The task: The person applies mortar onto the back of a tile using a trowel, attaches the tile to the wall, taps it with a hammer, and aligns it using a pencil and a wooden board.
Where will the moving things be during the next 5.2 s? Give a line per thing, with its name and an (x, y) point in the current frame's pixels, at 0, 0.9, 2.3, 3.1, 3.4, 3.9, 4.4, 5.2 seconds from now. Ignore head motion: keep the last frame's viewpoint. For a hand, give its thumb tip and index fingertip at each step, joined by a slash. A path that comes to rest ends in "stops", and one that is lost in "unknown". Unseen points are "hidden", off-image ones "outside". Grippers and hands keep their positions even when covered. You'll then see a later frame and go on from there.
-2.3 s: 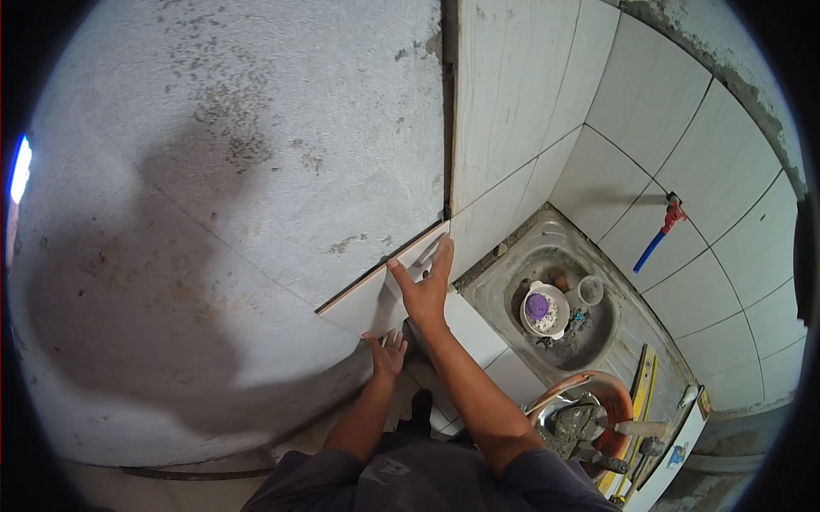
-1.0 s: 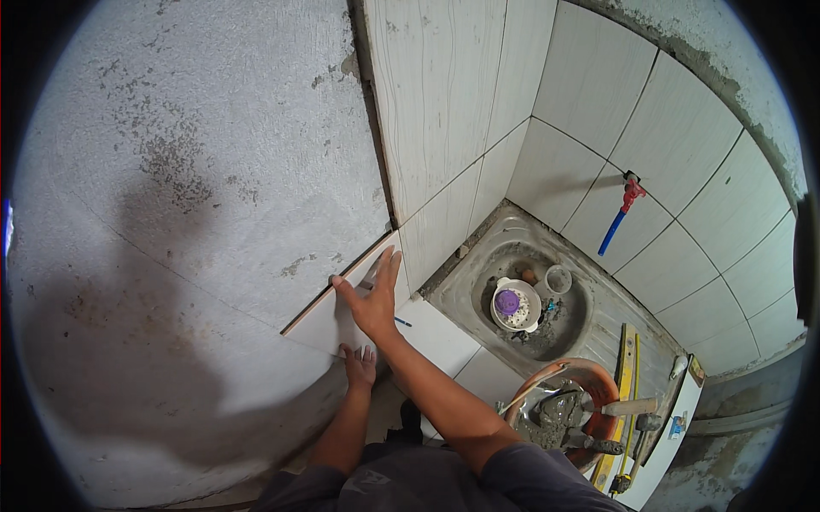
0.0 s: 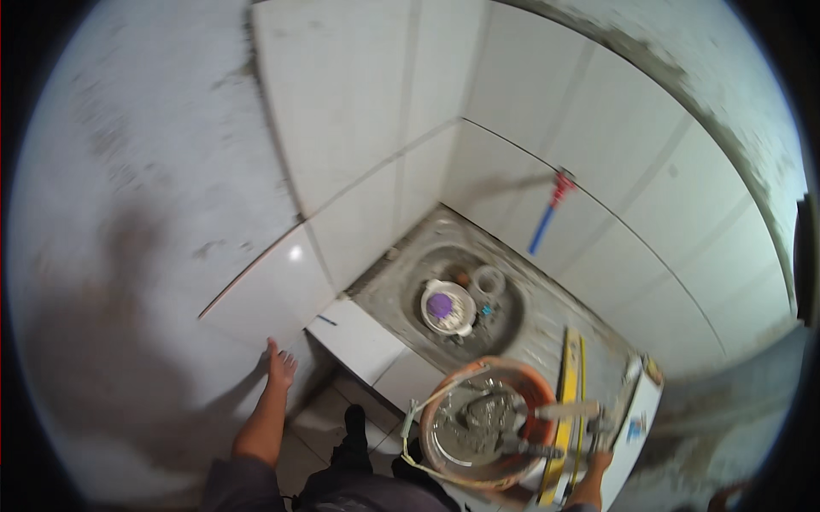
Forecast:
rubber mallet with wooden handle: (597, 439) (645, 326) (326, 291) (331, 291) (329, 284) (325, 285) (321, 287) (355, 309)
white ceramic tile: (273, 292) (296, 303) (328, 321) (321, 314) (326, 316) (319, 314) (326, 314) (319, 312)
left hand: (267, 339)/(276, 347) (300, 329)/(305, 331) (322, 328)/(324, 322) (332, 323)/(307, 324) (329, 324)/(309, 333) (323, 321)/(309, 322) (332, 322)/(323, 319) (319, 319)/(304, 340)
right hand: (601, 446)/(603, 446) (653, 344)/(656, 340) (324, 292)/(323, 280) (330, 289)/(330, 276) (331, 285)/(331, 272) (330, 286)/(329, 272) (324, 285)/(322, 271) (361, 308)/(359, 294)

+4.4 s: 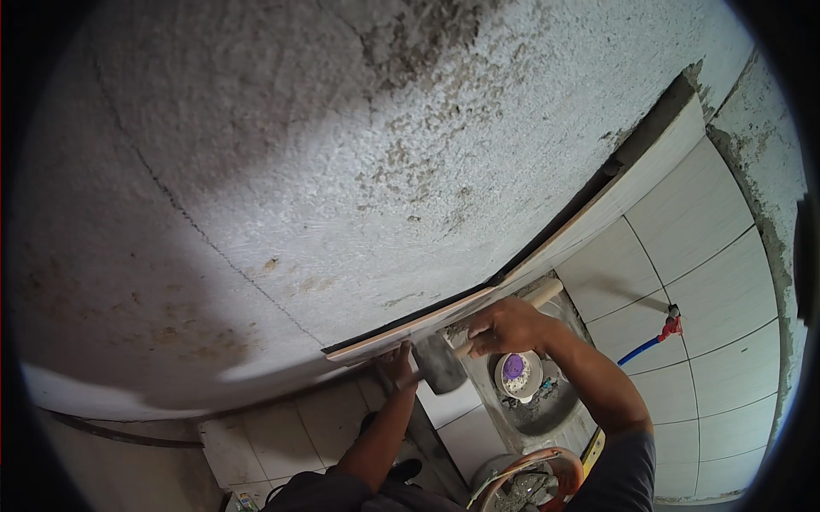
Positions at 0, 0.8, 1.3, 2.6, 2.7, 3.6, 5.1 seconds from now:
rubber mallet with wooden handle: (465, 347) (479, 372) (464, 406) (477, 401) stops
white ceramic tile: (407, 334) (405, 333) (396, 330) (384, 328) stops
left hand: (411, 345)/(402, 337) (407, 343)/(374, 351) (390, 347)/(380, 347) (347, 356)/(367, 347) stops
right hand: (476, 351)/(475, 332) (489, 377)/(488, 359) (473, 407)/(475, 396) (411, 355)/(418, 355) (410, 355)/(417, 355) (412, 355)/(417, 352) (405, 354)/(412, 350)

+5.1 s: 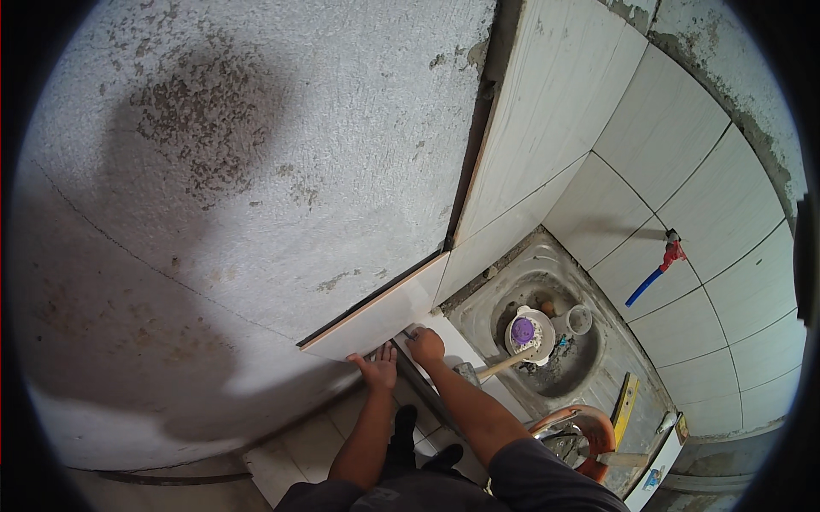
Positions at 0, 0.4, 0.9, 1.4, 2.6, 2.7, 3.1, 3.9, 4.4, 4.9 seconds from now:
left hand: (345, 356)/(369, 347) (340, 361)/(367, 351) (340, 360)/(368, 347) (338, 361)/(369, 345) (334, 362)/(367, 350) stops
right hand: (407, 341)/(414, 336) (407, 344)/(411, 339) (403, 344)/(408, 339) (398, 343)/(407, 336) (385, 314)/(428, 296) stops

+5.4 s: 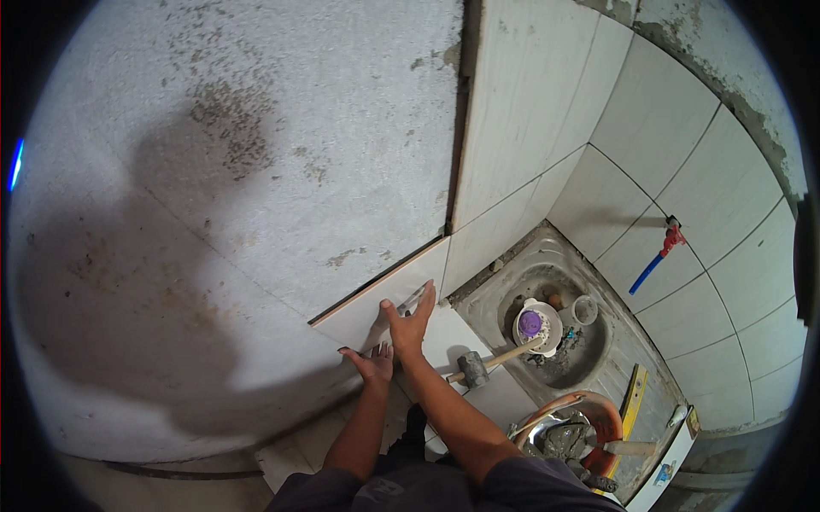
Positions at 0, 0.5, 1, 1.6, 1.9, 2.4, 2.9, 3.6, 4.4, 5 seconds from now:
long wooden board: hidden hidden hidden hidden hidden hidden hidden (275, 429) (417, 377) (414, 327)
white ceramic tile: (382, 300) (384, 300) (398, 307) stops
left hand: (339, 352)/(371, 346) (339, 352)/(365, 346) (338, 351)/(361, 345) (209, 470)/(209, 466) (149, 473)/(144, 472) (145, 445)/(139, 443) (158, 440)/(152, 435) (268, 453)/(262, 446) (298, 465)/(285, 441) (297, 418)/(290, 406)

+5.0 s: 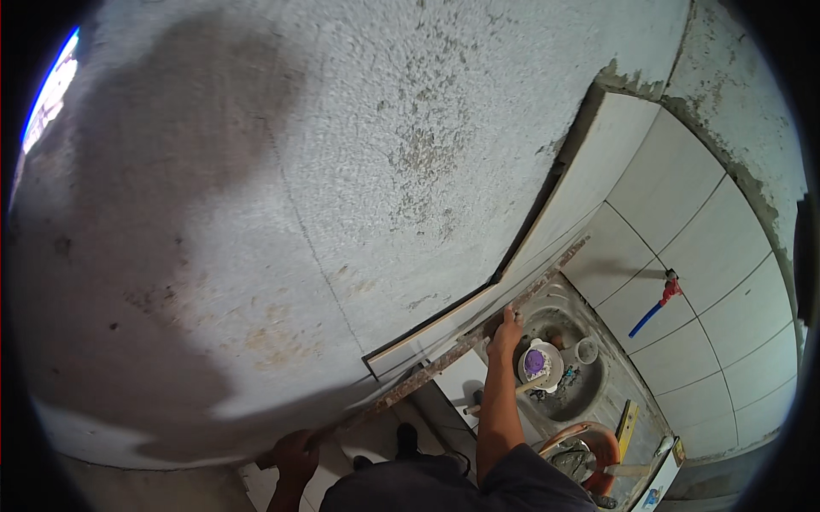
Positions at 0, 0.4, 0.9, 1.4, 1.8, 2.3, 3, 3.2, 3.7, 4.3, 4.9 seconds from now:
left hand: (319, 445)/(312, 433) (305, 429)/(298, 421) (279, 439)/(282, 430) (275, 436)/(274, 423) (271, 437)/(269, 425) stops
right hand: (512, 307)/(514, 304) (512, 295)/(514, 296) (512, 293)/(515, 290) (511, 293)/(513, 291) (511, 293)/(515, 291) stops

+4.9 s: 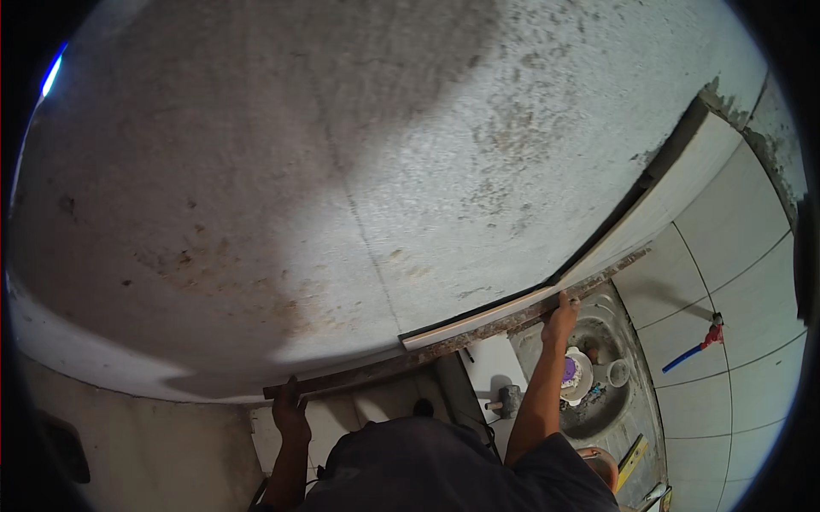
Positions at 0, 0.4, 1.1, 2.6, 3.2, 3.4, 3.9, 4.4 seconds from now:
long wooden board: (468, 339) (465, 340) (466, 341) (253, 420) (224, 423) (226, 420) (227, 406) (225, 409)
left hand: (286, 388)/(289, 377) (279, 391)/(283, 379) (280, 391)/(284, 378) (260, 435)/(250, 423) (198, 400)/(188, 399) (200, 399)/(189, 398) (205, 383)/(192, 379) (200, 383)/(186, 381)
right hand: (564, 293)/(571, 291) (562, 293)/(568, 293) (565, 291)/(570, 293) (310, 443)/(312, 418) (413, 445)/(422, 441) (413, 449)/(420, 447) (412, 449)/(418, 448) (409, 467)/(417, 463)

